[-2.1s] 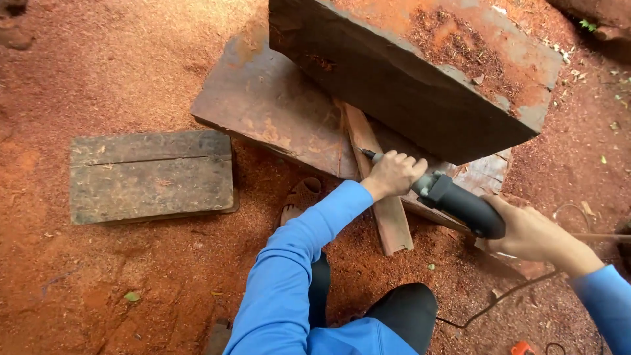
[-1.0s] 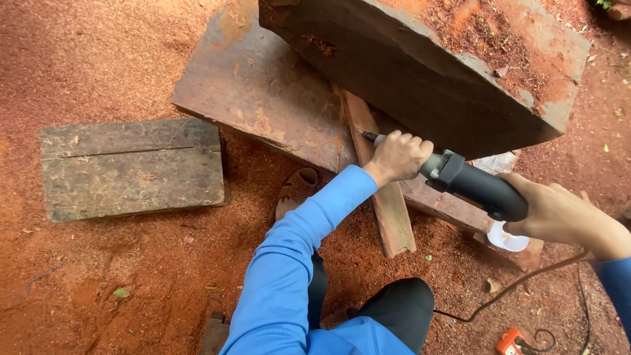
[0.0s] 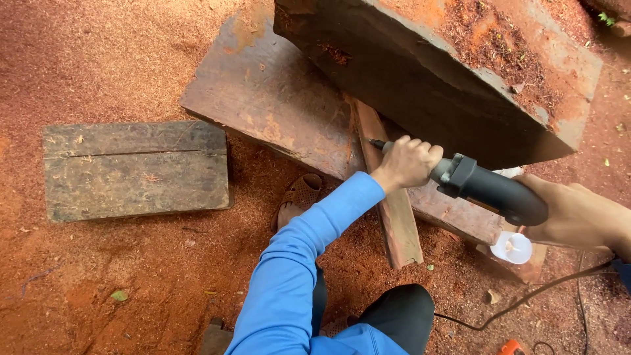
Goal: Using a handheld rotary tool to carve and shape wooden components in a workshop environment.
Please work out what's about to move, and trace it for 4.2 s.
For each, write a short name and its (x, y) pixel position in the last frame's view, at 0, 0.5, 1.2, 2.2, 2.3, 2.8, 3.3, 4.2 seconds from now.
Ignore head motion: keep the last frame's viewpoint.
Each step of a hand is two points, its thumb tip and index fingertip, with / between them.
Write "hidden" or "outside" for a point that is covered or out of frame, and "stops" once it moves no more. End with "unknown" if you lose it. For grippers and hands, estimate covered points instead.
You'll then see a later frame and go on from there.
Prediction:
black and grey rotary tool: (457, 176) (453, 162) (457, 162) (452, 154) (451, 153) (453, 153) (458, 162) (451, 159)
left hand: (430, 155)/(428, 158) (426, 138)/(427, 142) (431, 138)/(429, 143) (434, 133)/(426, 136) (432, 133)/(425, 136) (434, 135)/(424, 138) (433, 143)/(425, 145) (426, 140)/(422, 143)
right hand: (535, 235)/(513, 192) (526, 225)/(507, 174) (527, 224)/(511, 175) (523, 219)/(499, 142) (531, 217)/(501, 142) (548, 214)/(501, 138) (559, 219)/(505, 157) (513, 214)/(491, 151)

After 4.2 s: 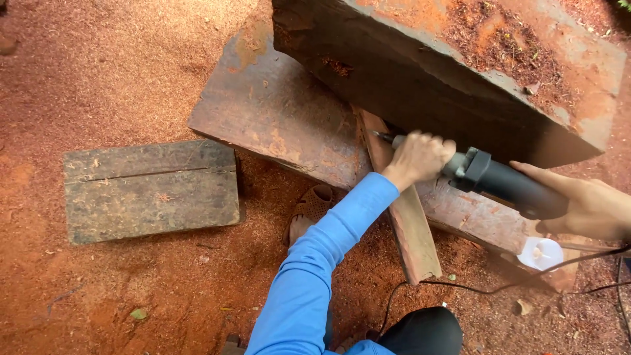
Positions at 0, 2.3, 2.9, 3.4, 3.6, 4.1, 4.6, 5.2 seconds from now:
black and grey rotary tool: (472, 171) (506, 224) (397, 333) (334, 269) (333, 253) (338, 232) (345, 236) (345, 233)
left hand: (444, 149)/(439, 153) (472, 195)/(465, 192) (407, 295)/(418, 296) (364, 234)/(357, 232) (370, 228)/(358, 221) (375, 210)/(369, 209) stops
right hand: (544, 231)/(518, 162) (580, 263)/(560, 226) outside/(387, 351) (311, 334)/(316, 301) (313, 289)/(308, 284) (315, 268)/(309, 271) (325, 272)/(326, 275) (327, 272)/(325, 277)

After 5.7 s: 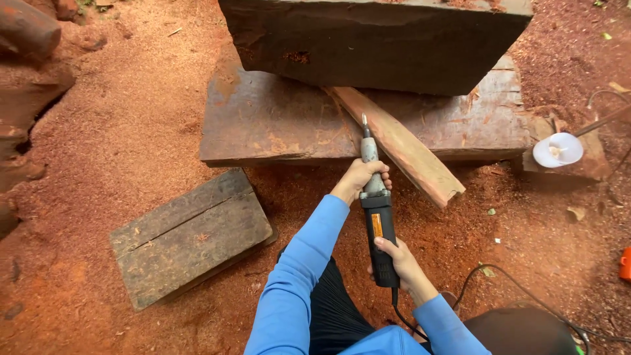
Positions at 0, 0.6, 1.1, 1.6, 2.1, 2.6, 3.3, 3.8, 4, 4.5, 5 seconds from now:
black and grey rotary tool: (376, 200) (380, 203) (379, 203) (385, 207) (377, 208) (387, 222) (379, 217) (376, 220) stops
left hand: (385, 169)/(385, 171) (391, 171)/(391, 172) (388, 170)/(386, 176) (392, 173)/(390, 174) (386, 173)/(384, 175) (402, 183)/(398, 181) (391, 175)/(386, 177) stops
right hand: (377, 240)/(377, 246) (381, 244)/(377, 247) (380, 241)/(382, 248) (386, 245)/(383, 250) (382, 246)/(378, 246) (381, 261)/(379, 254) (374, 254)/(372, 254) (369, 257)/(368, 256) (369, 259)/(369, 258) (372, 258)/(365, 259) (370, 262)/(363, 263)

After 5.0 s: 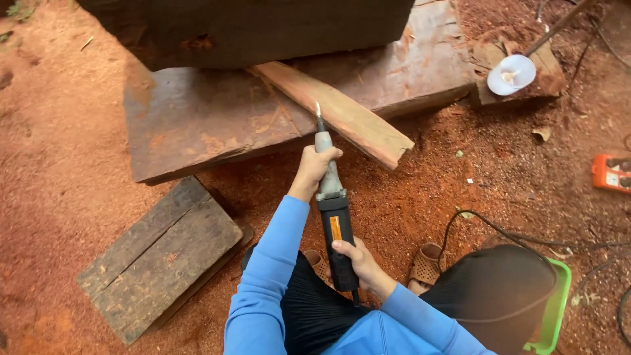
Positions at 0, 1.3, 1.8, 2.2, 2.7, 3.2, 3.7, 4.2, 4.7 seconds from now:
black and grey rotary tool: (332, 202) (331, 201) (329, 203) (335, 209) (332, 209) (344, 221) (352, 231) (378, 238) (374, 237)
left hand: (337, 153)/(333, 157) (343, 154)/(334, 157) (339, 154)/(333, 155) (348, 160)/(340, 156) (344, 165)/(334, 158) (361, 177)/(349, 161) (369, 190)/(361, 176) (372, 185)/(368, 191) (388, 189)/(385, 192)
right hand: (337, 244)/(333, 246) (332, 238)/(332, 248) (328, 240)/(331, 249) (328, 247)/(335, 249) (319, 248)/(331, 247) (326, 255)/(339, 258) (333, 267)/(345, 267) (378, 288)/(389, 284) (362, 282)/(374, 282)

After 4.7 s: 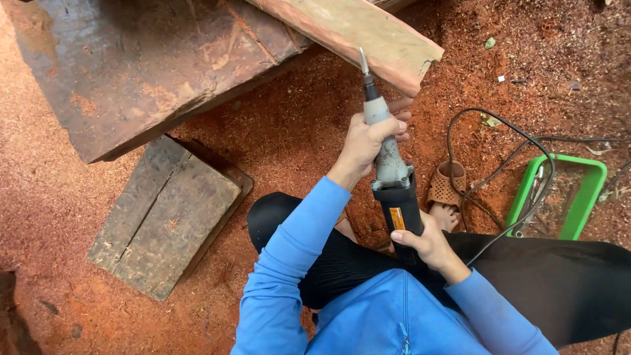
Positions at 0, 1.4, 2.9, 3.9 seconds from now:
black and grey rotary tool: (393, 187) (454, 169) (516, 135) (495, 137)
narrow curved wooden plank: (345, 26) (345, 26) (325, 76) (317, 90)
left hand: (407, 126)/(404, 129) (387, 97)/(380, 100) (351, 151)/(355, 117) (344, 176)/(363, 167)
right hand: (382, 236)/(396, 233) (445, 228)/(442, 193) (530, 188)/(494, 165) (506, 184)/(472, 169)

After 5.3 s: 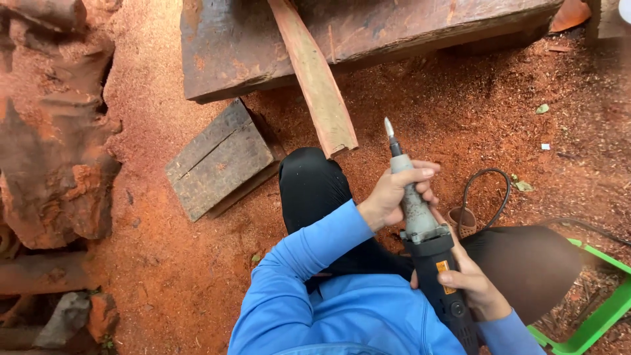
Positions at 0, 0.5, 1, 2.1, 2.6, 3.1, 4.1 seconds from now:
black and grey rotary tool: (427, 243) (413, 248) (408, 246) (405, 245) (407, 245) (410, 247) (417, 238)
left hand: (427, 174)/(436, 167) (401, 183)/(418, 181) (395, 185)/(399, 186) (395, 184)/(414, 185) (392, 186)/(410, 184) (398, 186)/(404, 187) (397, 173)/(401, 174)
right hand: (440, 278)/(428, 209) (415, 279)/(410, 216) (409, 278)/(404, 216) (409, 279)/(404, 217) (409, 280)/(404, 217) (411, 280)/(407, 216) (429, 283)/(430, 214)

